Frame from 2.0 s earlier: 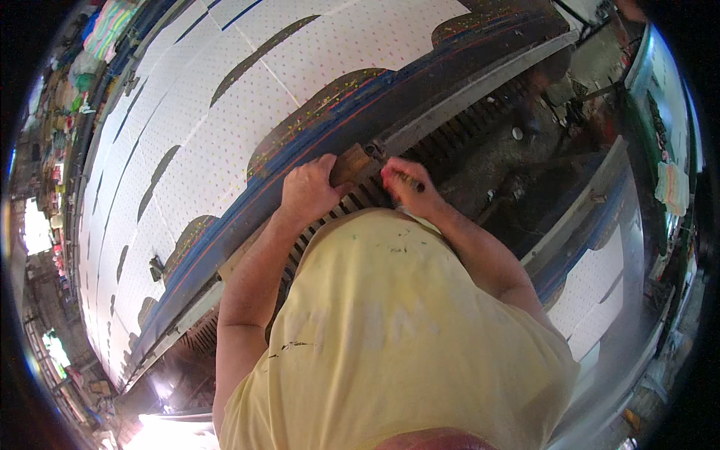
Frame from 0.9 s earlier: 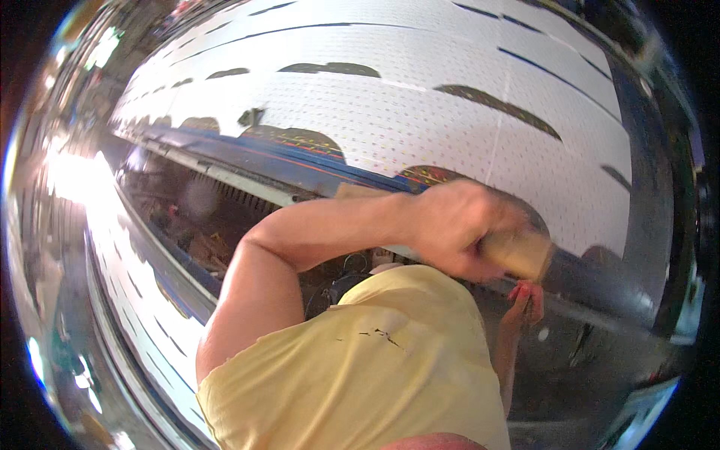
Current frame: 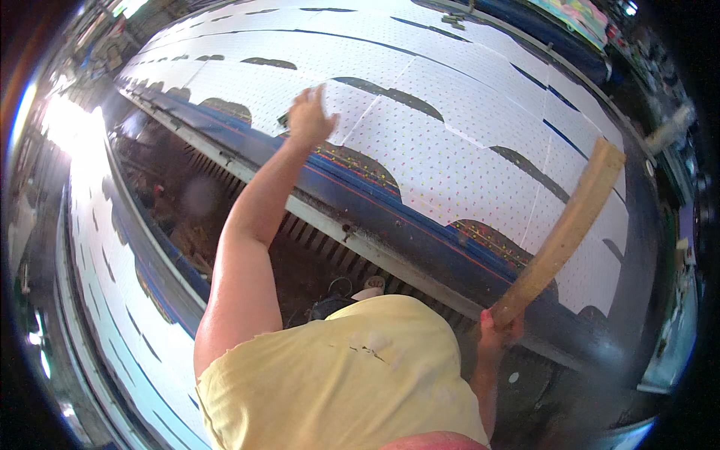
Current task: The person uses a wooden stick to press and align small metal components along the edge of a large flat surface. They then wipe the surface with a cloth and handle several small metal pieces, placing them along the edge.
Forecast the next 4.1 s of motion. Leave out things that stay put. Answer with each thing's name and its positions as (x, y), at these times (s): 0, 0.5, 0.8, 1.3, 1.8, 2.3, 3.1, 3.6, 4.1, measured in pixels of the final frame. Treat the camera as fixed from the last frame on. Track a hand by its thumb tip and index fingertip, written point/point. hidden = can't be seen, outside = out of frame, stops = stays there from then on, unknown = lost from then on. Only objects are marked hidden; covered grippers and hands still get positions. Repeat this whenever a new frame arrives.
long wooden stick: (566, 236) (557, 265) (562, 293) (587, 313) (599, 314) (579, 268) (508, 243) (540, 295) (562, 344)
Y-shaped socket wrench: (507, 335) (492, 340) (495, 361) (539, 369) (569, 373) (574, 329) (598, 298) stops
bunch of small metal stops: (286, 119) (294, 115) (304, 113) (522, 233) (582, 265) stops
small tubular metal stop: hidden hidden hidden hidden hidden (586, 289) (598, 309) (604, 321) (608, 367)
left hand: (337, 115)/(322, 85) (297, 123)/(296, 113) (307, 116)/(302, 108) (511, 235)/(521, 221) (579, 263)/(586, 250) (596, 251)/(588, 245) (498, 257)/(516, 225) (536, 311)/(548, 281) (560, 355)/(567, 335)
right hand: (484, 313)/(503, 300) (478, 313)/(497, 308) (485, 330)/(502, 326) (529, 345)/(542, 341) (558, 358)/(568, 348) (554, 327)/(566, 310) (564, 285)/(566, 271) (591, 313)/(598, 309) (597, 362)/(605, 356)

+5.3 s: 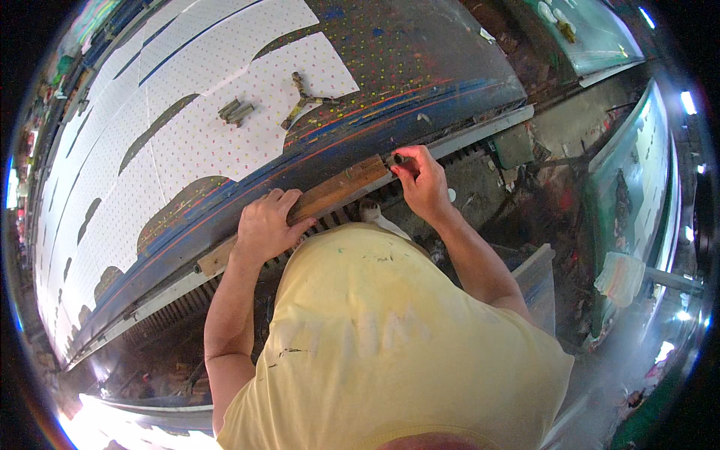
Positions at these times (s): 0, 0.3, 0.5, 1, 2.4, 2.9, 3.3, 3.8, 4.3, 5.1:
long wooden stick: (302, 207) (301, 208) (299, 208) (284, 213) (282, 218) (275, 219) (276, 218) stops
Y-shaped socket wrench: (305, 99) (305, 99) (305, 99) (305, 99) (304, 102) (406, 98) (413, 203) (408, 206) (402, 198) (405, 206)
left hand: (312, 222)/(297, 194) (310, 223)/(296, 195) (309, 223)/(297, 191) (373, 174)/(402, 135) (386, 168)/(390, 154) (385, 170)/(388, 161) (382, 166)/(386, 161) (385, 170)/(387, 164) (382, 171)/(385, 163) (375, 176)/(391, 160)
right hand: (398, 167)/(399, 154) (394, 169)/(390, 156) (394, 172)/(389, 157) (402, 177)/(395, 159) (313, 109)/(299, 105) (397, 105)/(400, 89) (410, 206)/(408, 194) (405, 202)/(405, 187) (404, 194)/(400, 196) (402, 201)/(401, 187)

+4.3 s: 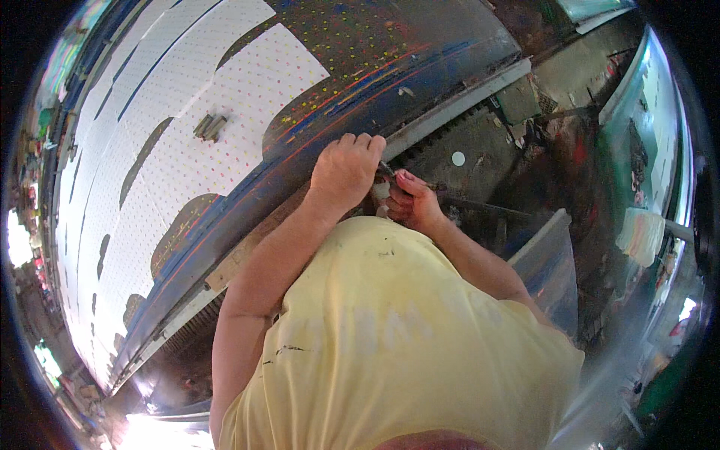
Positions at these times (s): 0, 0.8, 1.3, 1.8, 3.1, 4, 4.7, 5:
long wooden stick: (270, 224) (271, 221) (273, 219) (270, 220) (338, 209) (185, 417) (212, 424) (223, 413)
Y-shaped socket wrench: (396, 183) (399, 192) (403, 192) (404, 188) (449, 141) (207, 120) (215, 122) (198, 103)
bunch of small metal stops: (209, 127) (209, 127) (209, 127) (209, 127) (209, 127) (215, 131) (224, 122) (209, 105)
left hand: (370, 157)/(372, 149) (364, 164)/(378, 144) (369, 168)/(378, 154) (365, 168)/(375, 152) (361, 227)/(355, 183) (182, 414)/(153, 395) (188, 419)/(177, 421) (194, 429)/(189, 420)
right hand: (399, 176)/(396, 179) (398, 185)/(394, 171) (387, 189)/(393, 175) (386, 186)/(387, 179) (430, 143)/(428, 141) (228, 126)/(203, 121) (240, 111)/(213, 120) (222, 105)/(201, 106)

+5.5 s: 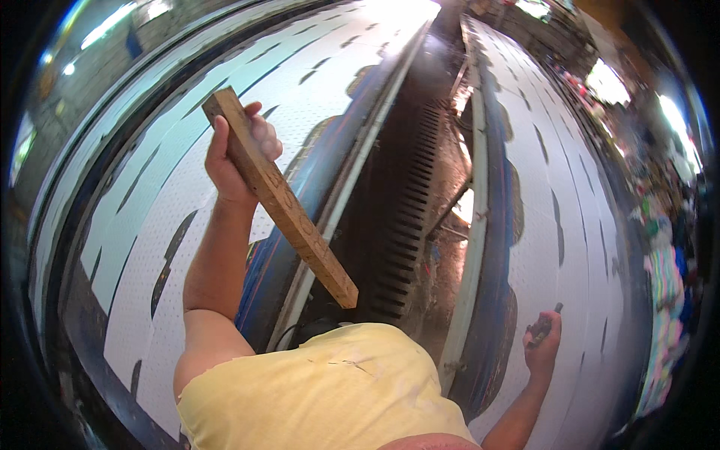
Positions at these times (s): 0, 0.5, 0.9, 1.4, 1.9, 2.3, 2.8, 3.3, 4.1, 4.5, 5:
long wooden stick: (281, 202) (161, 226) (175, 230) (142, 308) (120, 406) (113, 405) outside outside outside (240, 396) (251, 383)
Y-shaped socket wrench: (543, 326) (474, 209) (405, 211) (414, 250) (410, 252) (406, 244) (321, 249) (194, 323) (199, 294) stops
bunch of small metal stops: (537, 333) (467, 270) (405, 218) hidden hidden hidden (324, 260) (200, 333) (193, 338) stops
small tubular metal stop: hidden hidden hidden hidden hidden hidden hidden hidden (211, 330) (214, 280) (272, 236)
left hand: (212, 118)/(260, 103) (57, 222)/(89, 149) (72, 230)/(116, 152) (79, 346)/(90, 240) unknown
right hand: (531, 333)/(542, 317) (469, 213)/(465, 195) (407, 222)/(395, 206) (415, 256)/(407, 244) (413, 264)/(402, 254) (410, 252)/(397, 241) (327, 248)/(310, 236) (211, 327)/(191, 320) (216, 338)/(216, 323) (217, 289)/(211, 277) (277, 238)/(271, 228)

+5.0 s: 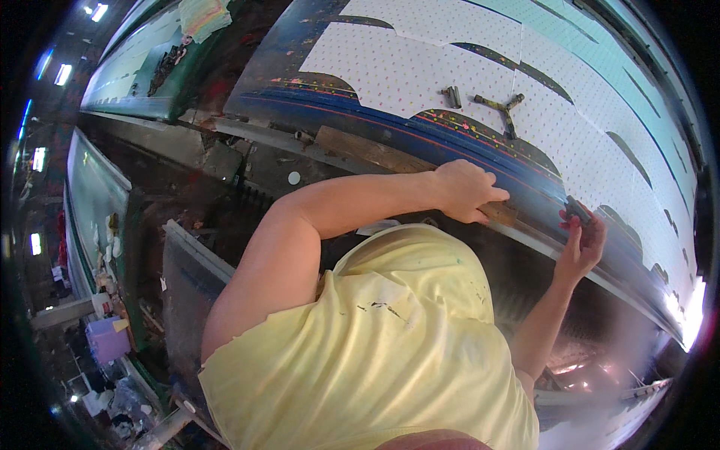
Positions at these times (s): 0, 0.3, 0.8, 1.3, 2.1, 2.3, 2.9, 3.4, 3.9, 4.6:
long wooden stick: (411, 165) (404, 164) (393, 163) (395, 164) (399, 164) (400, 156) (399, 155) (401, 155) (415, 173) (408, 170)
small tubular metal stop: (577, 209) (550, 214) (522, 219) (507, 216) (497, 219) (492, 219) (491, 218) (494, 219) hidden hidden
left hand: (482, 225)/(502, 198) (471, 218)/(490, 192) (464, 211)/(473, 187) (462, 212)/(474, 187) (484, 218)/(520, 216) (484, 217)/(512, 219) (484, 216)/(516, 216) (483, 218)/(513, 214) (495, 222)/(505, 217) (501, 224)/(509, 221)
right hand: (576, 217)/(583, 209) (550, 221)/(559, 211) (515, 223)/(524, 207) (504, 223)/(512, 212) (492, 226)/(500, 222) (488, 222)/(487, 221) (488, 222)/(492, 222) (484, 225)/(496, 226) (531, 211)/(536, 209) (513, 121)/(510, 112)

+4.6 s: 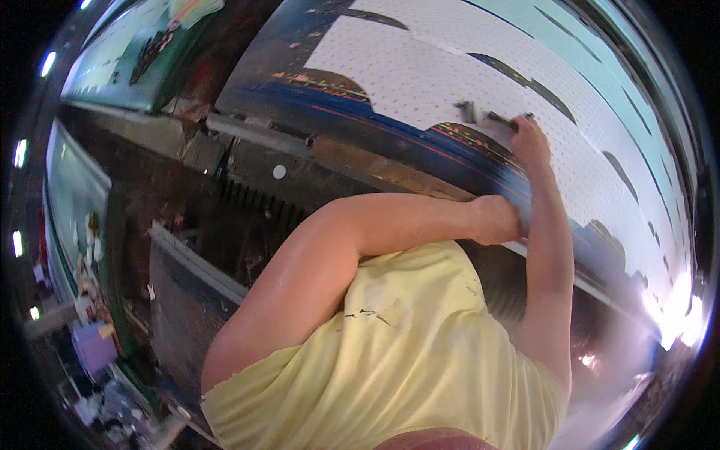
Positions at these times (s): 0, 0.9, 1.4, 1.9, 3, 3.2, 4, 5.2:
Y-shaped socket wrench: (514, 124) (492, 265) (486, 256) (485, 255) (485, 258) (485, 259) (486, 258) (522, 282)
left hand: (500, 234)/(508, 231) (490, 220)/(505, 225) (495, 219)/(504, 220) (491, 222)/(504, 223) (490, 222)/(505, 224) (489, 223)/(504, 225) (486, 229)/(502, 228) (473, 222)/(482, 201)
right hand: (515, 132)/(512, 123) (486, 267)/(495, 255) (482, 257)/(488, 247) (489, 247)/(477, 241) (484, 253)/(492, 250) (486, 253)/(490, 254) (489, 249)/(473, 247) (520, 269)/(515, 263)

